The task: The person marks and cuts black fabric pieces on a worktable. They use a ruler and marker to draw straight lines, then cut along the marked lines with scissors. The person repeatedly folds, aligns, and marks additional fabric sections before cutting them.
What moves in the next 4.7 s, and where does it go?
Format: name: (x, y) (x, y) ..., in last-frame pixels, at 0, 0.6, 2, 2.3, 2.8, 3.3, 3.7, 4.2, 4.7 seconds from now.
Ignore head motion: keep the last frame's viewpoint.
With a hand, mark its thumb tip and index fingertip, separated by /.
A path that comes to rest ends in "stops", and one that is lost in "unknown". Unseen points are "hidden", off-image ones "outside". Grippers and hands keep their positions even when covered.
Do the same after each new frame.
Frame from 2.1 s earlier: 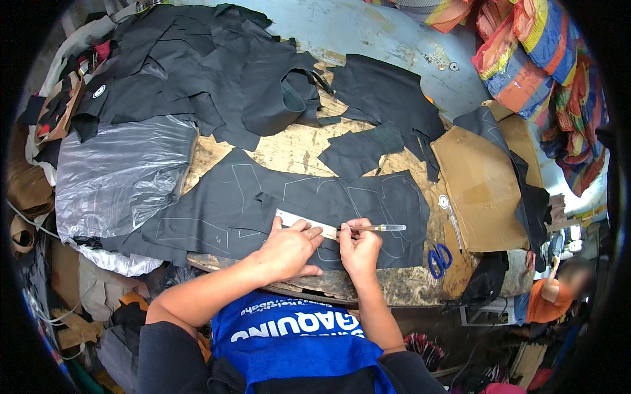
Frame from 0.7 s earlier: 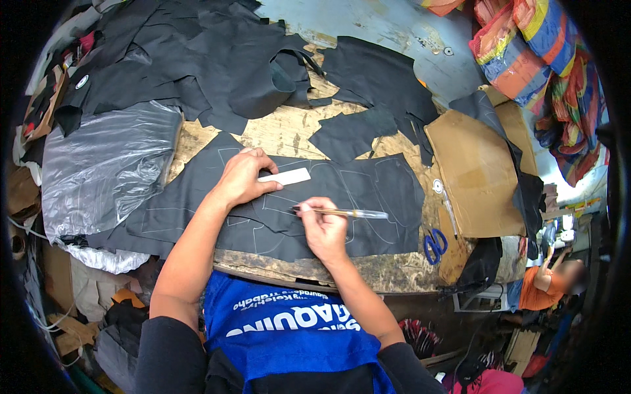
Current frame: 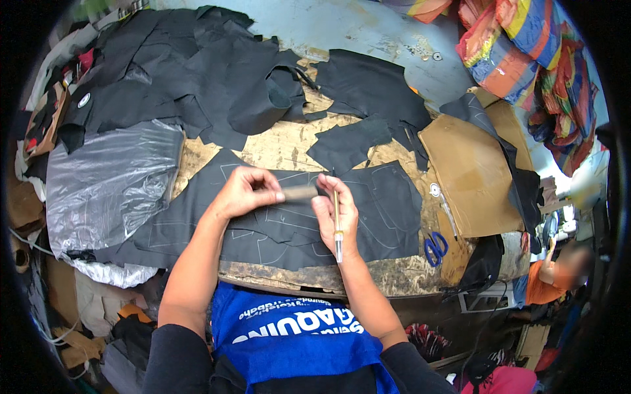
marking pen with clear cap: (337, 222) (435, 247) (397, 217) (333, 257) (399, 206) (400, 207) (399, 200) (364, 274) (417, 226)
white strip ruler template: (299, 193) (417, 206) (449, 239) stops
black leather sheet with traced outlines: (286, 217) (286, 217) (293, 210) (279, 212) (271, 214) (271, 214) (271, 214) (270, 214) (291, 212)
small black leather scrap: (268, 222) (268, 222) (268, 222) (268, 222) (268, 222) (257, 214) (253, 129) (287, 141) (287, 141)
left hand: (282, 197)/(278, 193) (279, 229)/(277, 199) (292, 236)/(293, 196) (289, 234)/(289, 195) (294, 233)/(297, 194) (279, 245)/(272, 198) (243, 115)/(205, 100) (205, 212)/(184, 189) (198, 205)/(197, 191)
right hand: (317, 196)/(321, 184) (433, 217)/(443, 216) (396, 206)/(411, 204) (333, 236)/(336, 235) (396, 188)/(402, 181) (407, 189)/(404, 182) (408, 184)/(409, 175) (361, 256)/(364, 246) (410, 213)/(417, 206)

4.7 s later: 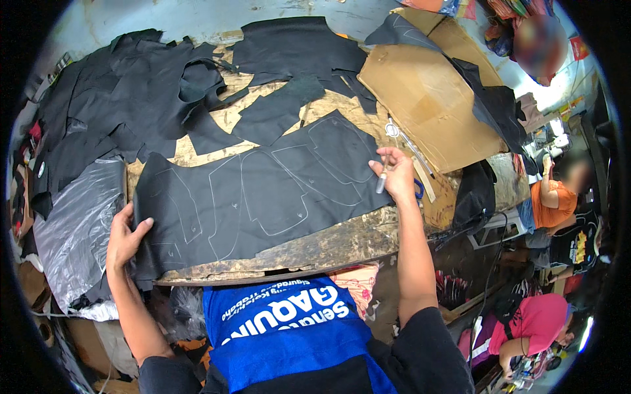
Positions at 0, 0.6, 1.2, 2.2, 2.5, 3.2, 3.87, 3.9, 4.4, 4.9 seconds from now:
marking pen with clear cap: (383, 174) (367, 197) (339, 228) (348, 231) (344, 247) (348, 229) (392, 216) (392, 216) (391, 219) (388, 309)
black leather sheet with traced outlines: (256, 197) (210, 194) (218, 199) (252, 188) stops
small tan cardboard template: hidden hidden (331, 219) (317, 208) (312, 237) (323, 210) stops
left hand: (151, 222)/(148, 209) (84, 172)/(69, 146) (164, 202)/(148, 183) (173, 221)/(162, 200) (204, 232)/(193, 220) (333, 276)/(336, 253) (351, 265)/(342, 226) (351, 266)/(342, 226) (346, 269)/(341, 229) (333, 228)/(335, 206)
right hand: (371, 163)/(377, 153) (342, 180)/(351, 176) (328, 216)/(340, 204) (332, 214)/(337, 212) (330, 238)/(336, 230) (339, 201)/(344, 197) (364, 199)/(359, 195) (364, 199)/(359, 195) (363, 202)/(358, 197) (381, 285)/(377, 279)

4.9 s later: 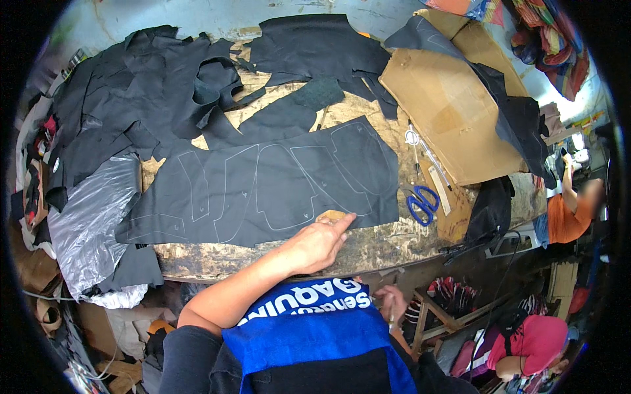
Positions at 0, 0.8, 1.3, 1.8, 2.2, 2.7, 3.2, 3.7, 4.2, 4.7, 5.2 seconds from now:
marking pen with clear cap: (391, 317) hidden hidden (430, 272) (377, 247) (393, 249) (360, 213) (361, 197) (382, 204) (374, 224) (361, 230)
left hand: (343, 237)/(348, 214) (341, 220)/(343, 200) (350, 268)/(354, 234) (349, 272)/(354, 236) (351, 270)/(337, 211) (353, 272)/(354, 232) (353, 274)/(351, 238) (353, 274)/(352, 235) (350, 270)/(351, 228) (323, 210)/(333, 197) (324, 207)/(333, 194)
right hand: (388, 293)/(384, 286) (353, 229)/(347, 233) (382, 255)/(378, 264) (396, 241)/(394, 234) (353, 228)/(357, 218) (366, 213)/(363, 203) (330, 224)/(332, 219) (332, 204)/(336, 206) (351, 204)/(354, 206) (337, 223)/(340, 223) (328, 227)/(331, 225)

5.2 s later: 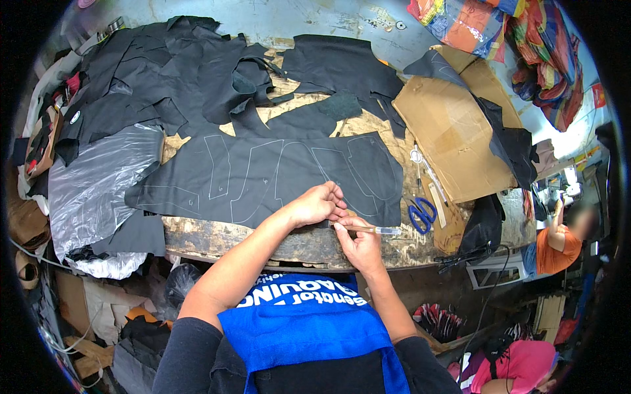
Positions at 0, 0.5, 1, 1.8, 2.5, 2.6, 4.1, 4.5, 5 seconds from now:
marking pen with clear cap: (367, 230) (387, 220) (408, 217) (439, 208) (369, 249) (370, 249) (406, 229) (286, 151) (267, 146)
black leather sheet with traced outlines: (273, 182) (273, 182) (274, 181) (334, 186) (326, 186) stops
small tan cardboard template: (341, 216) (329, 235) (315, 255) (234, 211) (227, 200) (227, 200) (262, 175) (258, 176) (258, 179)
left hand: (333, 207)/(342, 197) (334, 248)/(340, 234) (310, 257)/(322, 236) (231, 219)/(238, 212) (249, 241)/(227, 210) (247, 243)/(226, 210) (278, 205)/(263, 180) (303, 213)/(272, 181) (306, 215)/(274, 184)
right hand: (336, 224)/(339, 223) (354, 213)/(356, 214) (382, 202)/(383, 202) (445, 181)/(452, 174) (366, 227)/(368, 221) (366, 227)/(368, 221) (376, 202)/(375, 193) (257, 170)/(259, 169) (250, 165)/(254, 165)

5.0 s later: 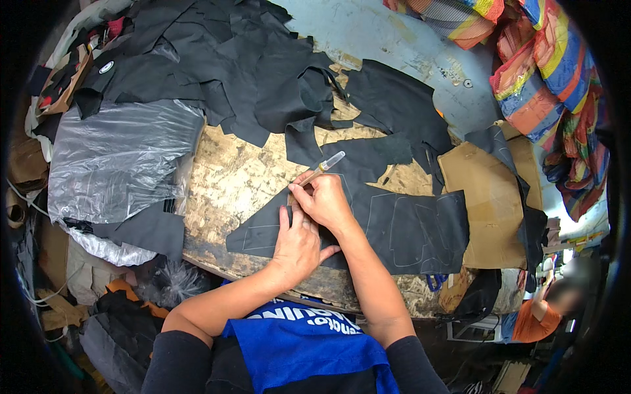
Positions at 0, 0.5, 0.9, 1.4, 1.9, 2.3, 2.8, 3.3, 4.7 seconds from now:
marking pen with clear cap: (317, 171) (346, 181) (348, 198) (327, 199) (355, 199) (343, 222) (349, 225) (347, 223) (346, 211)
small tan cardboard template: (295, 200) (303, 197) (305, 197) (299, 197) (305, 196) (304, 197) (303, 199) (304, 198) (268, 167)
left hand: (334, 249)/(310, 210) (319, 230)/(311, 198) (292, 198)/(312, 174) (288, 192)/(306, 158) (290, 197)/(307, 169) (288, 208)/(290, 189) (285, 210)/(292, 194) (286, 209)/(292, 195) (255, 181)/(261, 159)
right hand: (294, 186)/(297, 187) (318, 185)/(322, 187) (312, 204)/(314, 203) (293, 203)/(296, 199) (317, 194)/(319, 193) (316, 206)/(321, 197) (312, 209)/(324, 196) (317, 205)/(324, 195) (311, 200)/(313, 198)

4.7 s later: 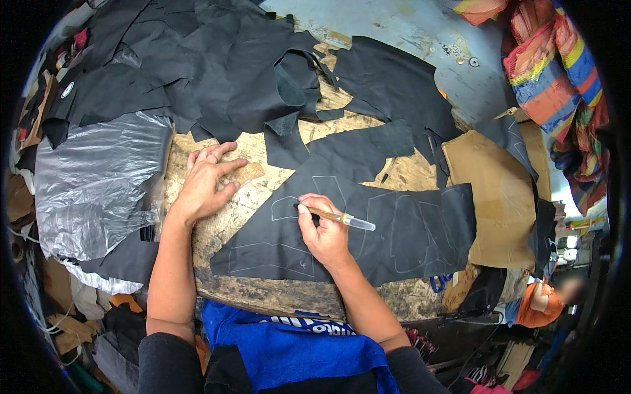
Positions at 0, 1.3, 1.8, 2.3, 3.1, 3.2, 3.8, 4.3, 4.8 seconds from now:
marking pen with clear cap: (340, 218) (358, 361) (456, 284) (588, 285) (522, 210) (470, 238) (364, 241) (366, 240) (373, 222)
black leather sheet with traced outlines: (355, 231) (391, 253) (414, 230) (572, 254) (554, 226) stops
left hand: (237, 189)/(241, 164) (314, 241)/(324, 209) (268, 191)/(265, 184) (270, 194)/(267, 188) (278, 201)/(276, 197) (282, 203)/(278, 198) (309, 227)/(304, 200) outside (293, 284)/(305, 240)
right hand: (299, 208)/(302, 205) (329, 330)/(368, 319) (430, 253)/(440, 233) unknown

